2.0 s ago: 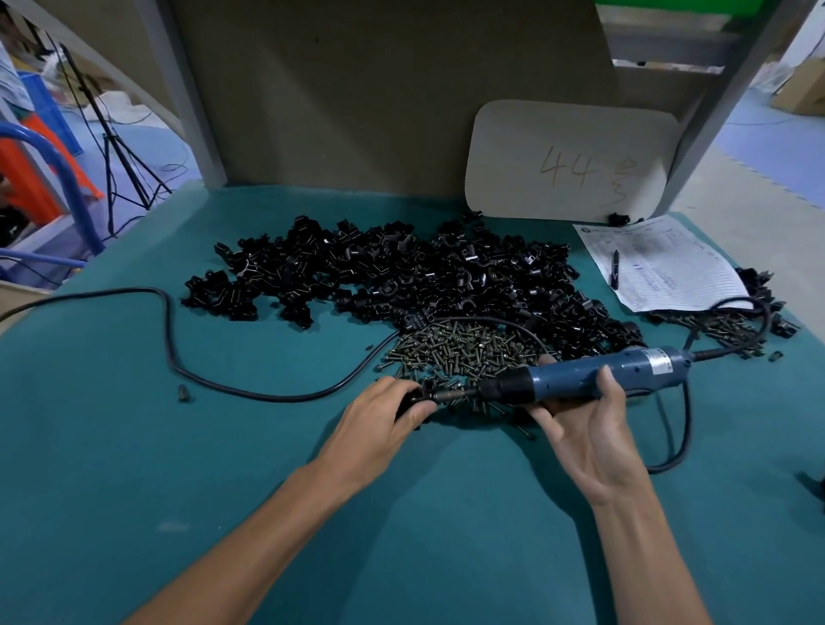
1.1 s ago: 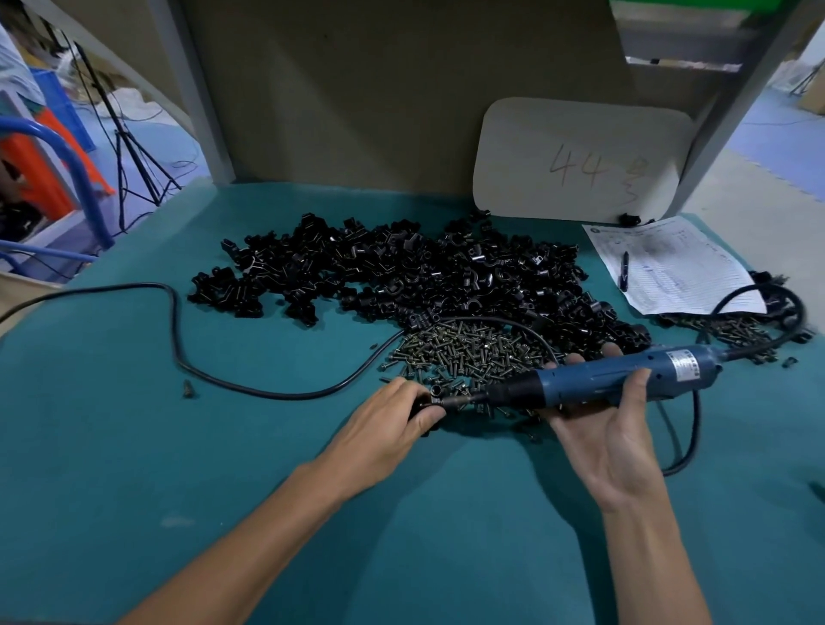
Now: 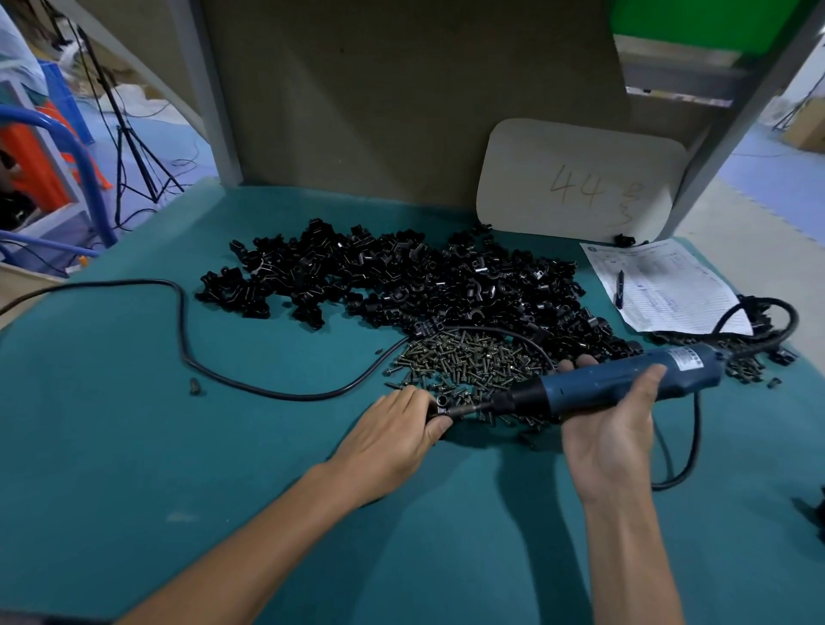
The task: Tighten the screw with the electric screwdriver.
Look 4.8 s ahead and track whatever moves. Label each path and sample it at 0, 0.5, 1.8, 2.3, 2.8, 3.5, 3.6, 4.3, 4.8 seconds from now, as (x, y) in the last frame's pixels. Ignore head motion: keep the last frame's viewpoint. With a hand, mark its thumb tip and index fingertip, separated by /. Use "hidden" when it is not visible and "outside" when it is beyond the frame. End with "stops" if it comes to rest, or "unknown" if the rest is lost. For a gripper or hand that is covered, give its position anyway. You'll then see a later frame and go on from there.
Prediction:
blue electric screwdriver: (599, 384) (600, 384) (596, 384) (592, 380) (594, 377) (594, 387) (593, 387) (590, 383) (625, 401)
right hand: (653, 363)/(616, 351) (640, 355)/(621, 352) (633, 349)/(616, 356) (575, 355)/(645, 355) (605, 338)/(650, 355) (606, 349)/(633, 362) (609, 348)/(631, 362) (596, 354)/(624, 372) (604, 362)/(640, 365)

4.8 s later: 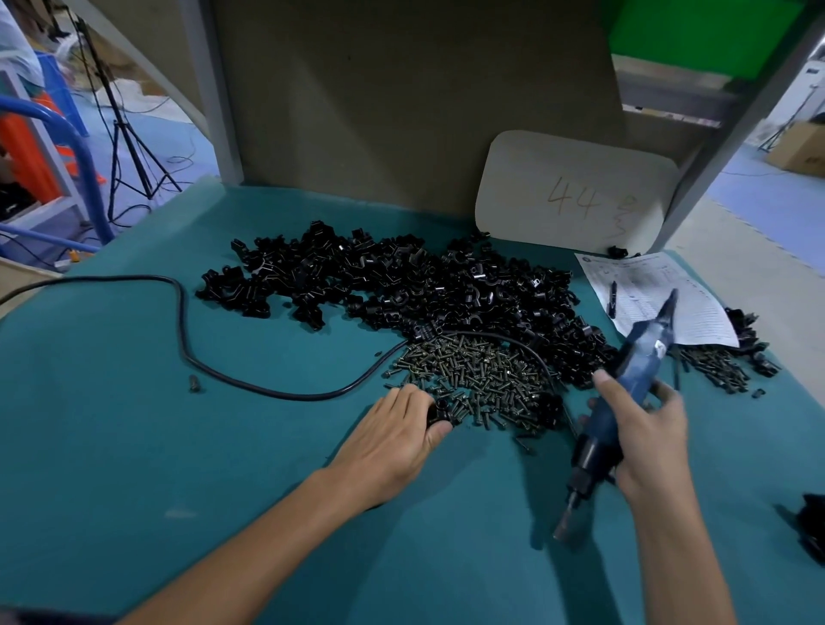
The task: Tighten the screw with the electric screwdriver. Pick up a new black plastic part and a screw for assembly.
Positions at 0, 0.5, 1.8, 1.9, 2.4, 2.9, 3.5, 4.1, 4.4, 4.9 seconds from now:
blue electric screwdriver: (621, 406) (593, 440) stops
black plastic clamp part: (437, 412) (433, 409) (420, 411) (422, 412) (422, 411) (423, 409) (425, 408) (436, 399) (464, 342) (578, 176)
left hand: (448, 421)/(430, 416) (448, 423)/(431, 413) (443, 420)/(437, 394) (444, 418)/(438, 397) (438, 413)/(440, 402) (444, 420)/(440, 385) (441, 418)/(435, 382) (458, 409)/(451, 375) (496, 359)/(486, 316) (643, 230)/(647, 119)
right hand: (599, 369)/(633, 372) (515, 395)/(519, 370) (444, 422)/(446, 407) (446, 423)/(449, 406) (452, 415)/(451, 402) (447, 415)/(443, 390) (449, 412)/(443, 393) (459, 409)/(453, 392) (503, 358)/(496, 334) (702, 202)/(696, 145)

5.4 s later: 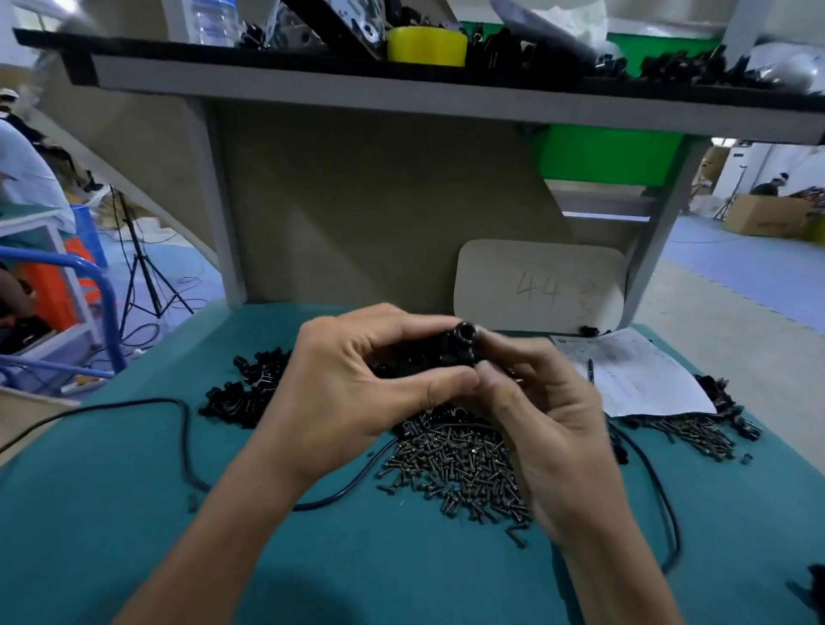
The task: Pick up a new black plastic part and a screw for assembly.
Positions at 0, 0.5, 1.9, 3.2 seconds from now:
black plastic clamp part: (432, 352) (399, 463) (401, 496) (406, 499)
left hand: (468, 373)/(462, 319) (425, 477)/(414, 444) (425, 506)/(416, 474) (425, 509)/(422, 478)
right hand: (490, 368)/(477, 329) (479, 478)/(466, 466) (440, 491)/(439, 488) (433, 490)/(428, 504)

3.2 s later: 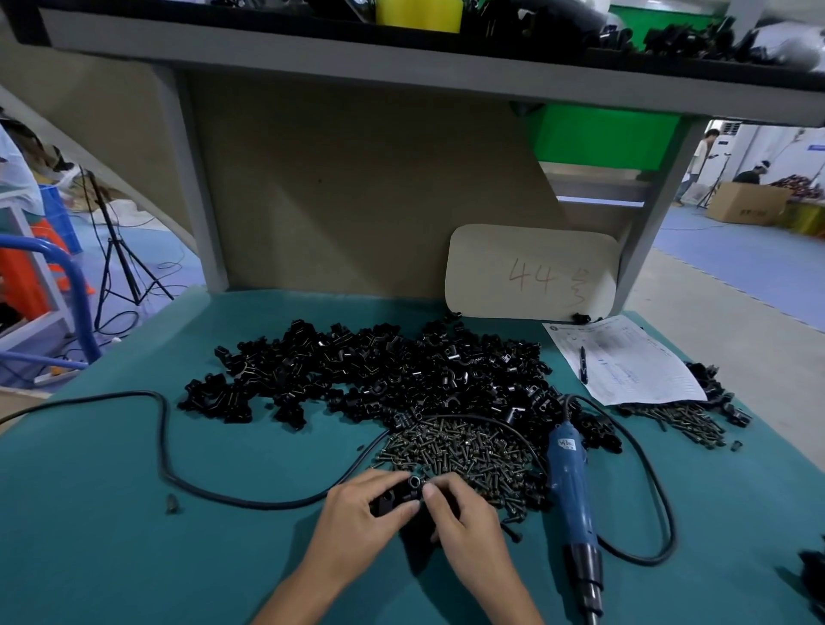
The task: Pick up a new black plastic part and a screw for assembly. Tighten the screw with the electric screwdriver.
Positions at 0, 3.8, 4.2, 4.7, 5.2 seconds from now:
blue electric screwdriver: (576, 522) hidden hidden hidden (523, 460)
black plastic clamp part: (398, 495) (403, 506) (405, 505) (405, 504) (399, 513)
left hand: (418, 504)/(415, 473) (423, 511)/(418, 476) (423, 512)/(417, 475) (423, 511)/(419, 473) (401, 481)/(406, 485)

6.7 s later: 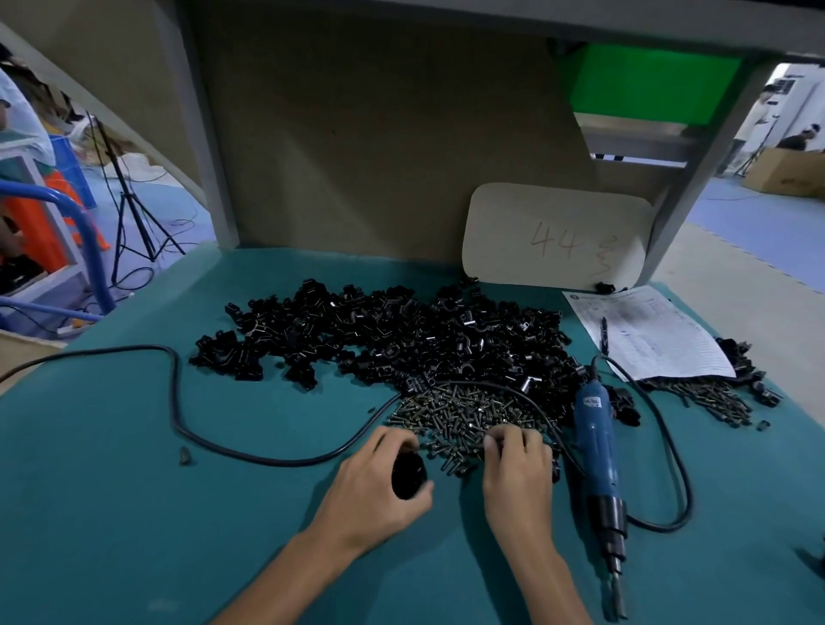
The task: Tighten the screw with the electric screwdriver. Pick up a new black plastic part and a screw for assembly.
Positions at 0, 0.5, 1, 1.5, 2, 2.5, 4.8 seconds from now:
black plastic clamp part: (407, 473) (406, 457) (417, 466) (416, 474) (415, 478) (423, 470) (432, 483)
left hand: (434, 486)/(422, 450) (429, 463)/(420, 441) (420, 454)/(411, 447) (436, 478)/(428, 449) (428, 480)/(424, 458) (431, 481)/(422, 448) (444, 486)/(421, 473)
right hand: (490, 439)/(491, 441) (469, 458)/(460, 442) (442, 459)/(445, 448) (440, 463)/(445, 454) (437, 464)/(435, 471) (439, 467)/(434, 465) unknown

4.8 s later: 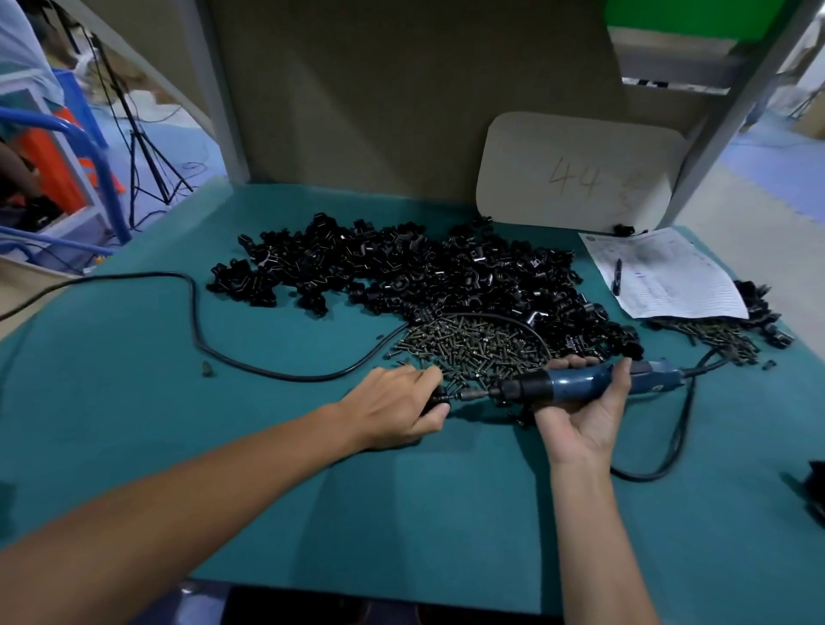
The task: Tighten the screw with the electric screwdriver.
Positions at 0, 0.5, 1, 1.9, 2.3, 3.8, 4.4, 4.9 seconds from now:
blue electric screwdriver: hidden (575, 379) (579, 385) (568, 389) (567, 389) (566, 388) (612, 351) (576, 405)

